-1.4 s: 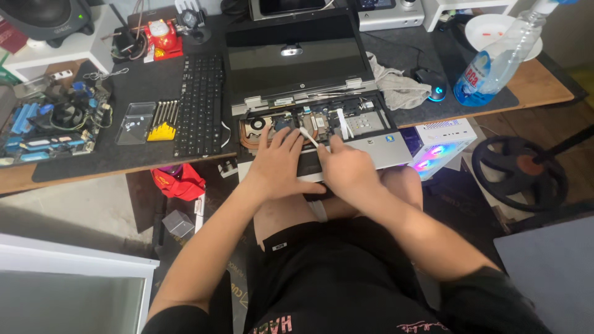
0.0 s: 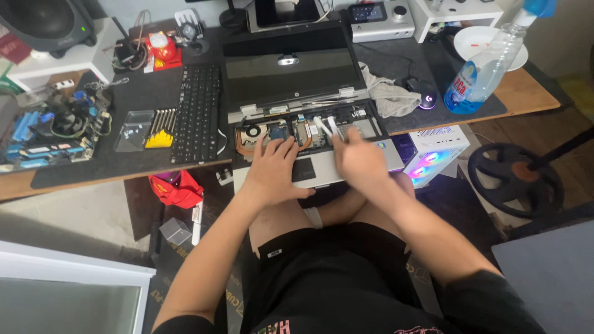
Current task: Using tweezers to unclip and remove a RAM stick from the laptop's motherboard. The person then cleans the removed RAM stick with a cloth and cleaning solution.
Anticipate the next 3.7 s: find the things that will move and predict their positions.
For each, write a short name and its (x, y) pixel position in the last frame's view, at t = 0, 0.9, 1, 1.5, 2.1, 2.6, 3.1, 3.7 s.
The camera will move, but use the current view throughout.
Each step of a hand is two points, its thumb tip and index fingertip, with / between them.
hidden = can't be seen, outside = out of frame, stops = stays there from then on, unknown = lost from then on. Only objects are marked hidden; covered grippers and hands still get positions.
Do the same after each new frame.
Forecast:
white and pink toothbrush: (332, 137) (344, 143) (353, 132) (397, 115) (382, 115) (380, 120) (373, 125) (351, 126)
left hand: (313, 198)/(297, 151) (313, 199)/(296, 152) (314, 199)/(297, 152) (342, 186)/(316, 134) (366, 204)/(366, 160) (365, 221)/(366, 182) (279, 273)/(276, 260) (244, 311)/(226, 291)
right hand: (339, 156)/(336, 151) (369, 146)/(350, 144) (373, 143)/(353, 139) (412, 128)/(407, 118) (391, 124)/(386, 122) (397, 130)/(390, 129) (386, 137)/(382, 128) (421, 238)/(420, 217)

